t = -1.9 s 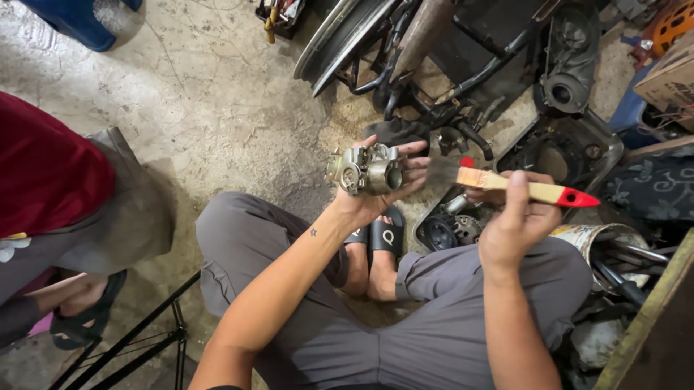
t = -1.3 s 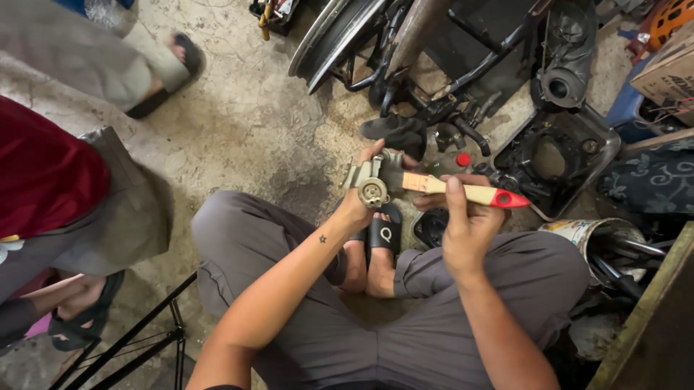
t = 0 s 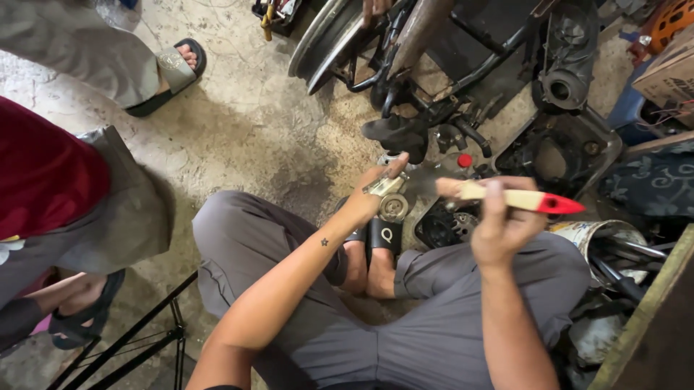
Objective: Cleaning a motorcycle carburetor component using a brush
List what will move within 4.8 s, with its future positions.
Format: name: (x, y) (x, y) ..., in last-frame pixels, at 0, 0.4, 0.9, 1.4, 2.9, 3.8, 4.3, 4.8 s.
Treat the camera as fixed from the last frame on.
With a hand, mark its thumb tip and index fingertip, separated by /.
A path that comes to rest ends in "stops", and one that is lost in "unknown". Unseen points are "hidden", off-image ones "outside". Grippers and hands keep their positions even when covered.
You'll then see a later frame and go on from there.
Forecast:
metal carburetor: (389, 193) (389, 182) (384, 173) (390, 174) (374, 171) (387, 179) (397, 197) (423, 161)
wooden paintbrush with red tip: (494, 194) (467, 200) (440, 199) (480, 192) (473, 194) (428, 196) (432, 197) (461, 180)
left hand: (409, 151)/(411, 172) (387, 146)/(392, 175) (377, 140)/(389, 168) (378, 138)/(385, 171) (378, 131)/(411, 161) (364, 147)/(390, 140) (381, 179)/(416, 140) (402, 154)/(416, 151)
right hand: (483, 183)/(479, 188) (458, 190)/(455, 192) (439, 187)/(434, 193) (472, 183)/(467, 189) (462, 182)/(459, 186) (411, 187)/(406, 197) (414, 190)/(419, 185) (422, 174)/(446, 160)

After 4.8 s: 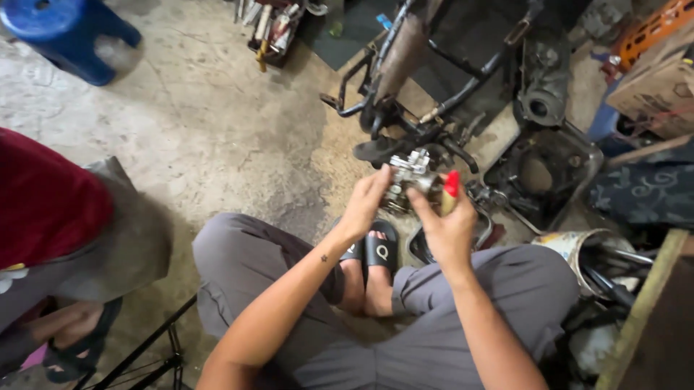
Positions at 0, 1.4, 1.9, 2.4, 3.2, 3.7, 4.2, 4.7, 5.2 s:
metal carburetor: (412, 180) (396, 174) (392, 170) (394, 168) (401, 173) (397, 188) (397, 186) (394, 182) (406, 181)
wooden paintbrush with red tip: (449, 197) (447, 205) (450, 211) (447, 205) (505, 212) (461, 214) (469, 213) (478, 207) (528, 186)
left hand: (393, 174)/(406, 171) (383, 166)/(387, 153) (379, 159)/(385, 152) (378, 160)/(394, 162) (402, 181)/(390, 159) (405, 214)/(400, 166) (403, 217)/(400, 164) (398, 212)/(394, 157) (403, 210)/(402, 153)
right hand: (412, 192)/(434, 179) (436, 199)/(432, 188) (442, 198)/(435, 191) (441, 194)/(432, 192) (492, 198)/(480, 198) (447, 203)/(444, 200) (459, 203)/(457, 203) (479, 197)/(469, 198) (521, 181)/(520, 178)

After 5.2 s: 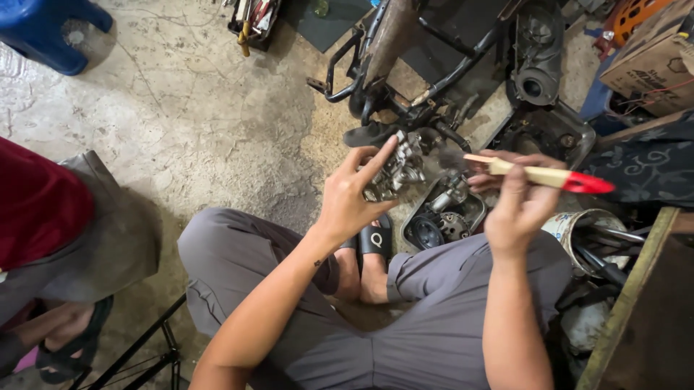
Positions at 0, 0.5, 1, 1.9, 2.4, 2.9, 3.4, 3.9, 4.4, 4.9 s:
metal carburetor: (398, 170) (398, 174) (400, 176) (398, 174) (406, 181) (409, 179) (386, 168) stops
wooden paintbrush with red tip: (524, 172) (502, 187) (507, 186) (525, 183) (499, 188) (522, 178) (495, 201) (520, 201) (491, 200) (479, 208)
left hand: (395, 199)/(393, 141) (396, 201)/(401, 149) (399, 201)/(403, 149) (398, 207)/(398, 148) (403, 209)/(406, 155) (406, 208)/(407, 153) (397, 188)/(390, 147) (364, 149)/(388, 159) (369, 152)/(393, 165) (371, 152)/(390, 164)
right hand: (517, 168)/(516, 164) (510, 180)/(501, 178) (520, 181)/(507, 178) (527, 184)/(517, 176) (507, 187)/(499, 179) (522, 172)/(511, 168) (491, 192)/(485, 189) (517, 197)/(508, 194) (481, 199)/(478, 188) (479, 205)/(475, 194)

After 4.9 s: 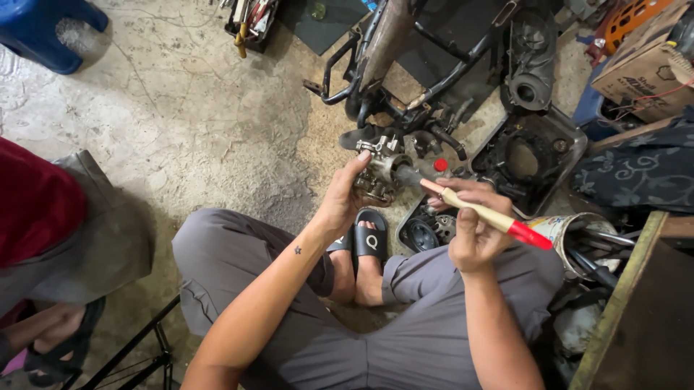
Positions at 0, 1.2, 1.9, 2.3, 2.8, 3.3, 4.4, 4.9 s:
wooden paintbrush with red tip: (473, 209) (474, 202) (459, 209) (451, 204) (450, 201) (501, 185) (478, 190) (502, 187)
left hand: (367, 153)/(386, 166) (364, 151)/(388, 172) (358, 150)/(381, 164) (366, 157)/(379, 171) (373, 167)/(373, 171) (362, 149)/(378, 164) stops
right hand: (473, 206)/(469, 196) (469, 202)/(465, 194) (448, 205)/(450, 200) (428, 197)/(433, 198) (426, 192)/(425, 192) (508, 184)/(498, 178) (477, 189)/(471, 186) (490, 179)/(483, 178)

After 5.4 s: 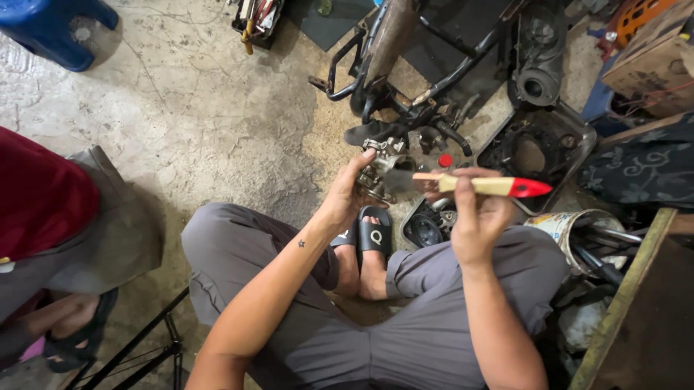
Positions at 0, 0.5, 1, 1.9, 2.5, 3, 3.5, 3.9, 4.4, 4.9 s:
metal carburetor: (383, 169) (384, 168) (383, 168) (378, 165) (381, 167) (380, 165) (378, 161) (385, 164) (375, 161) (396, 180)
wooden paintbrush with red tip: (470, 184) (505, 182) (476, 186) (493, 189) (500, 190) (447, 212) (448, 200) (479, 180) (500, 191) (435, 204)
left hand: (372, 151)/(386, 167) (370, 149)/(385, 163) (369, 148)/(385, 162) (363, 143)/(381, 160) (367, 146)/(383, 162) (367, 144)/(381, 162) (362, 141)/(378, 160) (383, 159)/(383, 159) (353, 139)/(381, 154) (375, 157)/(394, 173)
right hand: (468, 178)/(464, 178) (487, 173)/(484, 171) (465, 178)/(468, 178) (476, 181)/(475, 182) (484, 185)/(481, 180) (431, 204)/(432, 202) (436, 195)/(436, 193) (467, 169)/(462, 171) (486, 178)/(469, 183) (395, 197)/(420, 160)

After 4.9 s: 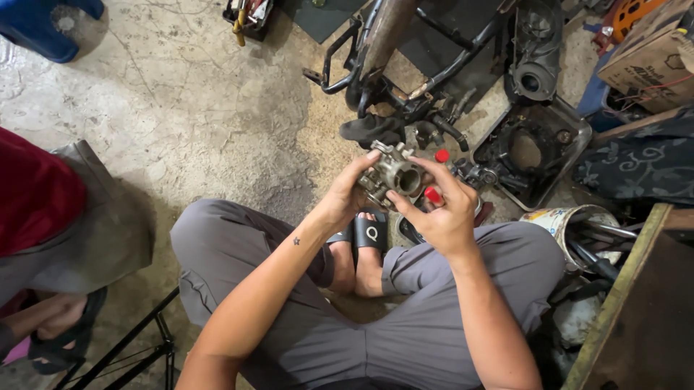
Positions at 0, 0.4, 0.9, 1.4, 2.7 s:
metal carburetor: (393, 175) (406, 174) (381, 183) (360, 169) (365, 171)
wooden paintbrush with red tip: (433, 199) (424, 199) (453, 183) (470, 183) (416, 219)
left hand: (371, 151)/(390, 168) (389, 162)/(393, 132) (366, 151)/(396, 169) (338, 131)/(387, 139) (349, 133)/(387, 147)
right hand: (391, 193)/(417, 154) (396, 181)/(421, 160) (428, 174)/(424, 161) (479, 172)/(447, 172) (400, 205)/(391, 196)

